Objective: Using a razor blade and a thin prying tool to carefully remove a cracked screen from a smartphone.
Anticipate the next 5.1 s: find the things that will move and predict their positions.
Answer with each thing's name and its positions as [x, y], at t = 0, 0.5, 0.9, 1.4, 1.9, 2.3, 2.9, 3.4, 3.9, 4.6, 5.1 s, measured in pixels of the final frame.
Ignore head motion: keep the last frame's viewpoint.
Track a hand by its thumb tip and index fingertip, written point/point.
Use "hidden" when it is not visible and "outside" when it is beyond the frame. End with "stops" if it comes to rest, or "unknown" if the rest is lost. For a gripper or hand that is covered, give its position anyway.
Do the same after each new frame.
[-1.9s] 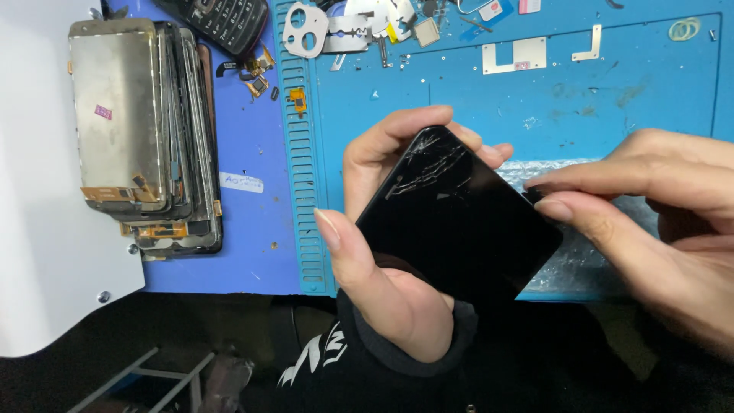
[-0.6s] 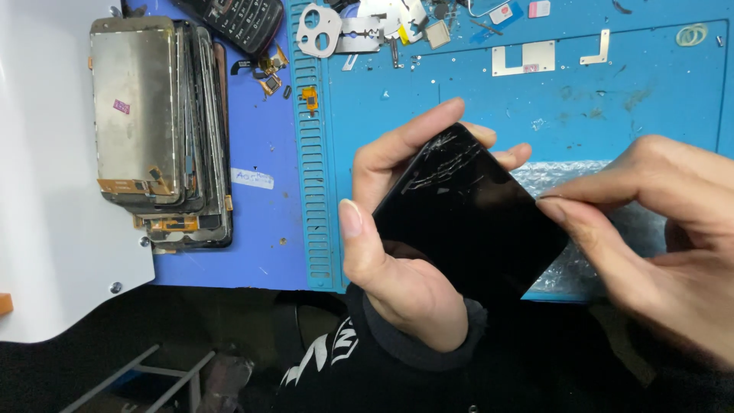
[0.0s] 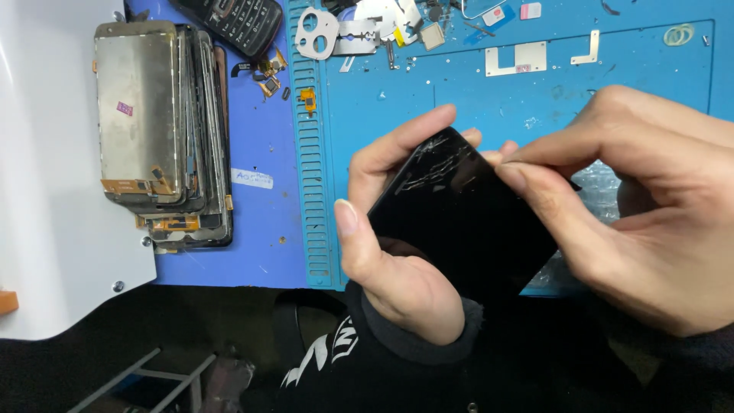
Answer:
black smartphone with cracked screen: [463, 218] [462, 220] [450, 214] [456, 214] [467, 220] [465, 218] [466, 221] [668, 60] [473, 248] [417, 214] [457, 203]
double-edged razor blade: [505, 164] [526, 195] [543, 214] [543, 208] [505, 166] [525, 188] hidden hidden hidden [518, 222] [562, 122]
left hand: [333, 203]/[437, 133] [305, 217]/[428, 138] [292, 218]/[405, 140] [312, 196]/[411, 136] [341, 199]/[441, 151] [333, 201]/[437, 149] [315, 180]/[410, 133] [580, 334]/[470, 112] [358, 192]/[378, 109] [251, 167]/[411, 71] [346, 210]/[477, 93]
right hand: [516, 163]/[520, 148] [539, 200]/[538, 185] [555, 220]/[553, 202] [551, 213]/[555, 201] [521, 173]/[521, 161] [538, 195]/[538, 178] [666, 250]/[649, 249] [665, 238]/[655, 224] [652, 273]/[638, 262] [540, 223]/[526, 220] [565, 121]/[590, 100]

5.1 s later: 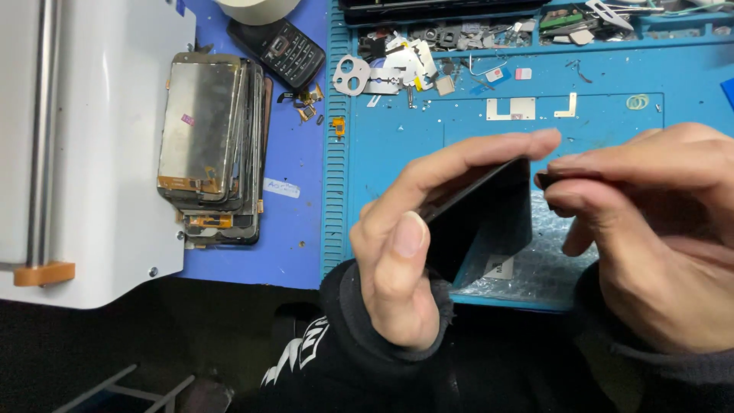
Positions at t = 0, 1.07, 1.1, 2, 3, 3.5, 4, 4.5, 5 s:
black smartphone with cracked screen: [478, 221] [514, 222] [514, 223] [501, 218] [494, 221] [483, 228] [505, 252] [515, 280] [506, 250]
double-edged razor blade: [550, 179] [556, 208] [556, 208] [544, 208] [544, 236] [542, 235] [546, 221] [564, 236] [550, 230]
left hand: [409, 215]/[493, 151] [452, 230]/[535, 173] [450, 231]/[537, 172] [447, 209]/[512, 183] [414, 199]/[471, 174] [398, 206]/[461, 186] [436, 240]/[506, 197] [460, 262]/[503, 238] [438, 229]/[480, 222]
right hand: [553, 179]/[571, 165] [574, 206]/[580, 198] [576, 206]/[580, 199] [552, 207]/[567, 196] [554, 238]/[560, 224] [554, 240]/[561, 224] [539, 220]/[561, 209] [563, 219]/[613, 213] [543, 223]/[574, 216]

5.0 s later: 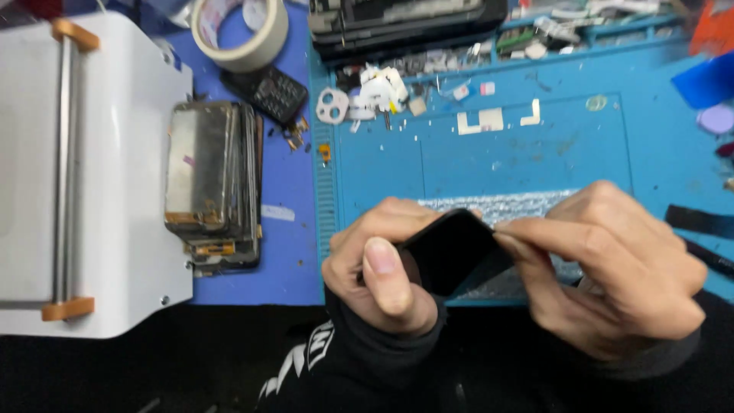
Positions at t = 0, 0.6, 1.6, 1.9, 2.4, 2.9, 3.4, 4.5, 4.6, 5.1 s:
black smartphone with cracked screen: [453, 252] [447, 244] [455, 252] [460, 265] [465, 260] [463, 240] [469, 250] [459, 245] [454, 239] [458, 221]
double-edged razor blade: [498, 232] [512, 245] [492, 229] [491, 227] [509, 243] [533, 226] [501, 200] [498, 211] [497, 213] [514, 225]
left hand: [385, 239]/[434, 230] [361, 241]/[415, 228] [390, 240]/[439, 231] [402, 250]/[451, 235] [398, 243]/[459, 234] [387, 211]/[443, 205] [401, 217]/[456, 194] [396, 212]/[443, 198] [394, 208]/[439, 193] [389, 203]/[432, 199]
right hand: [495, 226]/[512, 216] [523, 248]/[528, 234] [505, 227]/[513, 214] [495, 228]/[512, 213] [520, 237]/[531, 224] [534, 230]/[544, 211] [515, 197]/[521, 179] [507, 209]/[518, 196] [506, 205]/[516, 192] [520, 227]/[529, 215]

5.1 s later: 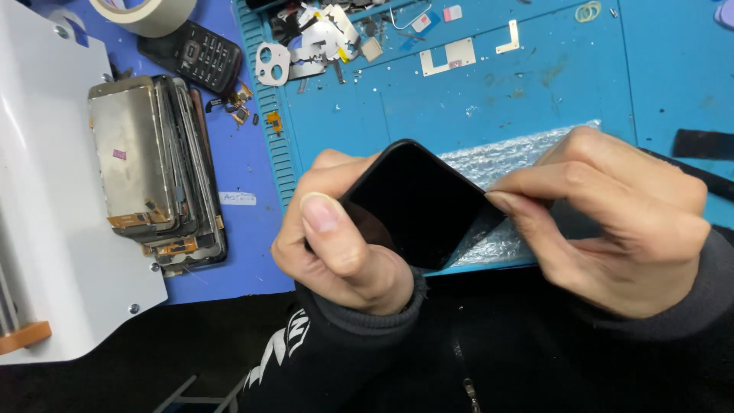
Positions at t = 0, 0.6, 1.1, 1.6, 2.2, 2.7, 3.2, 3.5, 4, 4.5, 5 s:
black smartphone with cracked screen: [417, 204] [418, 203] [419, 220] [425, 230] [409, 235] [404, 237] [401, 241] [406, 246] [404, 211] [403, 219] [396, 223]
double-edged razor blade: [492, 193] [499, 201] [474, 189] [520, 167] [488, 191] [487, 197] [484, 197] [474, 187] [540, 168] [498, 150] [493, 142]
left hand: [321, 199]/[387, 176] [320, 191]/[383, 178] [335, 216]/[401, 189] [332, 220]/[415, 197] [325, 232]/[414, 196] [328, 227]/[413, 198] [322, 233]/[407, 208] [330, 235]/[416, 211] [281, 169]/[366, 178] [315, 182]/[393, 177] [315, 181]/[396, 172]
right hand: [500, 194]/[509, 180] [512, 198]/[517, 192] [491, 187]/[489, 176] [527, 170]/[536, 168] [495, 195]/[503, 186] [493, 188]/[513, 188] [486, 193]/[506, 195] [481, 192]/[492, 184] [568, 212]/[556, 186] [503, 157]/[510, 129] [489, 155]/[479, 143]

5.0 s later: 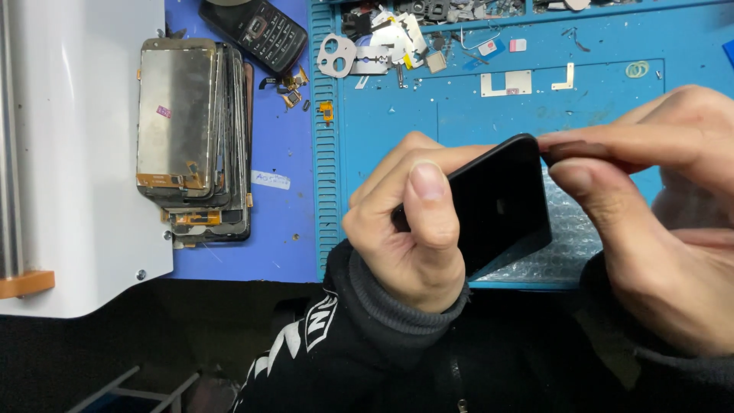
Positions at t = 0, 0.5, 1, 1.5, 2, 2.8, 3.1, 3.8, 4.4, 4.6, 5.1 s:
black smartphone with cracked screen: [493, 206] [490, 208] [490, 208] [489, 212] [491, 207] [487, 204] [487, 200] [474, 195] [471, 199] [474, 202] [476, 208]
double-edged razor blade: [573, 150] [569, 144] [571, 149] [563, 174] [560, 186] [555, 216] [553, 227] [552, 227] [546, 216] [544, 206] [541, 188]
left hand: [434, 150]/[487, 161] [431, 164]/[487, 163] [436, 170]/[488, 168] [431, 170]/[479, 176] [432, 157]/[479, 174] [430, 154]/[472, 169] [423, 163]/[467, 165] [408, 147]/[449, 170] [410, 149]/[450, 178] [411, 150]/[454, 178] [413, 159]/[456, 183]
right hand: [564, 162]/[561, 149] [571, 167]/[589, 171] [571, 170]/[583, 154] [558, 190]/[568, 180] [558, 199]/[570, 193] [560, 212]/[567, 206] [562, 231]/[565, 213] [560, 229]/[563, 214] [554, 220]/[556, 204] [554, 213]/[557, 204] [543, 194]/[550, 191]

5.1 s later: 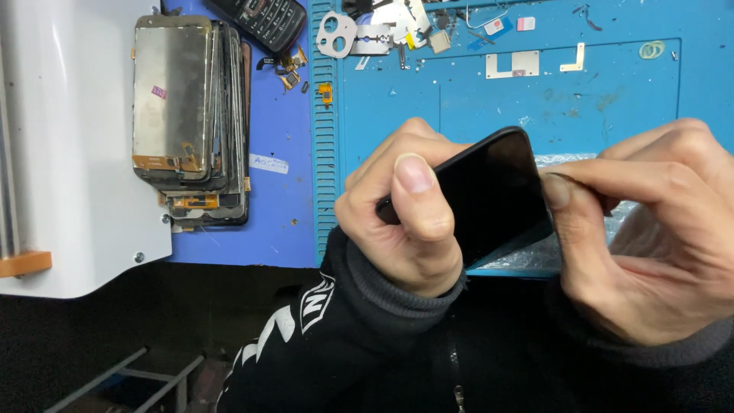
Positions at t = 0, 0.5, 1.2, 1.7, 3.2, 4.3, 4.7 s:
black smartphone with cracked screen: [489, 195] [497, 203] [460, 192] [468, 165] [512, 166] [511, 198] [509, 193]
double-edged razor blade: [556, 174] [555, 142] [633, 180] [684, 178] outside outside outside
thin dark prying sheet: [732, 188] [732, 188] [732, 188] [732, 188] [732, 188] [653, 236] [631, 226]
left hand: [423, 140]/[467, 168] [436, 165]/[474, 181] [328, 110]/[374, 100] [363, 111]/[427, 97] [464, 111]/[485, 108] [470, 140]/[496, 127] [461, 134]/[490, 128]
right hand: [558, 181]/[566, 178] [554, 153]/[571, 146] [635, 182]/[659, 152] [673, 207]/[689, 170] outside [694, 262]/[701, 219] [631, 252]/[633, 208]

